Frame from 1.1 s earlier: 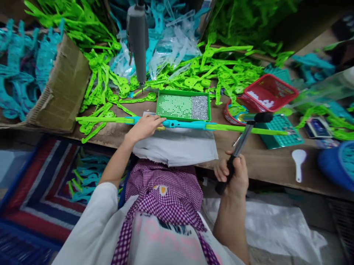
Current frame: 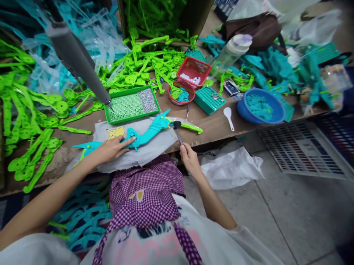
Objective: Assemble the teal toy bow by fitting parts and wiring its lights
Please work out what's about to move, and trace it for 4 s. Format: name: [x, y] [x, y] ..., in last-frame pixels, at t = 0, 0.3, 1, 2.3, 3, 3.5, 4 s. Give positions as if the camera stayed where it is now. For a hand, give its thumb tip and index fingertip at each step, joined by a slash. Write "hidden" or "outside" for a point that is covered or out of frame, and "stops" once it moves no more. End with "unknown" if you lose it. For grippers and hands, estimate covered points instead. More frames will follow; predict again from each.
hammer with black handle: [179, 138] [193, 138] [180, 136] [181, 128] [110, 152] [87, 165] hidden
teal toy bow with green limbs: [133, 138] [133, 138] [134, 137] [141, 132] [140, 134] [135, 136] [134, 134]
left hand: [128, 149]/[135, 138] [128, 148]/[135, 139] [128, 149]/[135, 139] [135, 143]/[141, 132] [74, 177]/[71, 183] [74, 178]/[71, 184] [69, 185]/[64, 182]
right hand: [180, 145]/[176, 146] [188, 147]/[188, 143] [181, 144]/[180, 138] [179, 138]/[180, 125] [126, 156]/[117, 148] [108, 166]/[97, 160] unknown

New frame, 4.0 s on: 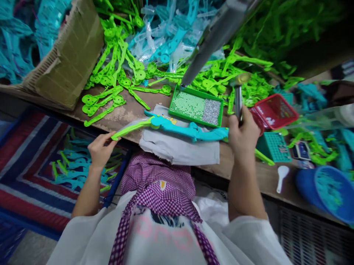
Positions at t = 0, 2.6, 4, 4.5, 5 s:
teal toy bow with green limbs: [193, 132] [193, 139] [200, 128] [207, 122] [205, 122]
left hand: [118, 138]/[115, 133] [171, 136]/[174, 110] [160, 122]/[163, 117] [160, 112]/[166, 100] [138, 106]/[131, 96]

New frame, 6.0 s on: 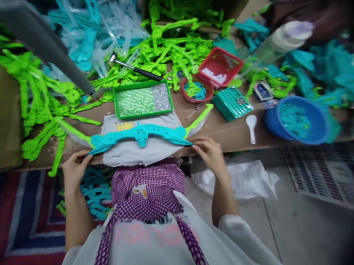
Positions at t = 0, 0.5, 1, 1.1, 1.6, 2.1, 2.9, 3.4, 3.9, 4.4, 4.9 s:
teal toy bow with green limbs: [142, 135] [140, 135] [97, 189] [87, 193] outside [61, 209] hidden hidden hidden hidden hidden
teal bow half shell: hidden hidden outside outside outside outside outside outside [62, 171] [181, 103] [157, 77]
thin red wire with LED lights: hidden hidden hidden hidden hidden hidden hidden hidden hidden [174, 119] [152, 83]
left hand: [92, 154]/[87, 152] [91, 156]/[89, 154] [134, 195]/[126, 165] [128, 190]/[124, 165] [76, 231]/[68, 222] [74, 193]/[74, 193] outside unknown
right hand: [194, 142]/[194, 142] [187, 126]/[191, 133] [156, 164]/[153, 163] [148, 163]/[148, 164] [127, 185]/[120, 185] [101, 201]/[97, 196] [103, 188]/[103, 186] [116, 176]/[115, 177] [149, 165]/[143, 139] [176, 137]/[174, 137] [248, 96]/[244, 95]

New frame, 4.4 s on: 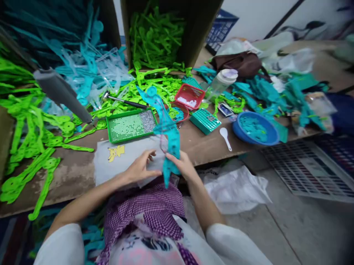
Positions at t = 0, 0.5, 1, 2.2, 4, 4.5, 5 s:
teal bow half shell: [165, 127] [144, 108] [144, 110] [145, 111] hidden hidden [143, 111]
thin red wire with LED lights: [162, 140] [141, 113] [140, 114] [140, 122] hidden hidden [139, 118]
left hand: [159, 174]/[158, 152] [147, 144]/[143, 138] [147, 144]/[142, 139] [144, 145]/[141, 136] unknown
right hand: [166, 155]/[165, 156] [214, 117]/[212, 116] [208, 119]/[206, 118] [149, 130]/[147, 133] [165, 127]/[162, 121] [210, 119]/[211, 119] [145, 130]/[144, 131]

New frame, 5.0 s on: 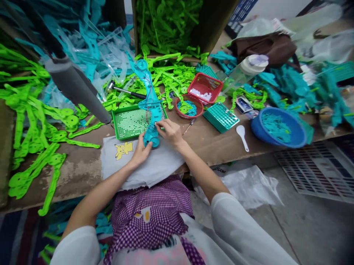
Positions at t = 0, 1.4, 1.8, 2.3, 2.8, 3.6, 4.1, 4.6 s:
teal bow half shell: [152, 104] [150, 151] [143, 151] [144, 152] [144, 152] [136, 151] [136, 154] [144, 150]
thin red wire with LED lights: [148, 113] [114, 170] [104, 173] [103, 173] [109, 165] [116, 154] [113, 160] [148, 158]
right hand: [154, 127]/[153, 127] [158, 150]/[155, 148] [179, 148]/[177, 147] [167, 166]/[169, 167] [166, 168]/[169, 172] [130, 155]/[128, 156] [123, 166]/[122, 143] unknown

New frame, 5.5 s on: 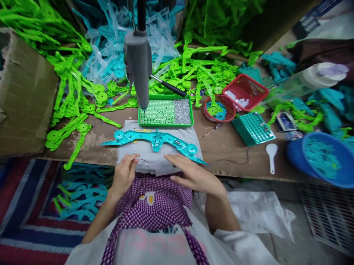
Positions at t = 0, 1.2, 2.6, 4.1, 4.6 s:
left hand: [140, 160]/[145, 156] [163, 167]/[174, 161] [149, 136]/[148, 138] [152, 135]/[153, 138] [153, 143]/[151, 127]
right hand: [168, 177]/[159, 156] [167, 164]/[161, 171] [169, 143]/[165, 143] [169, 142]/[169, 146] [163, 143]/[165, 146]

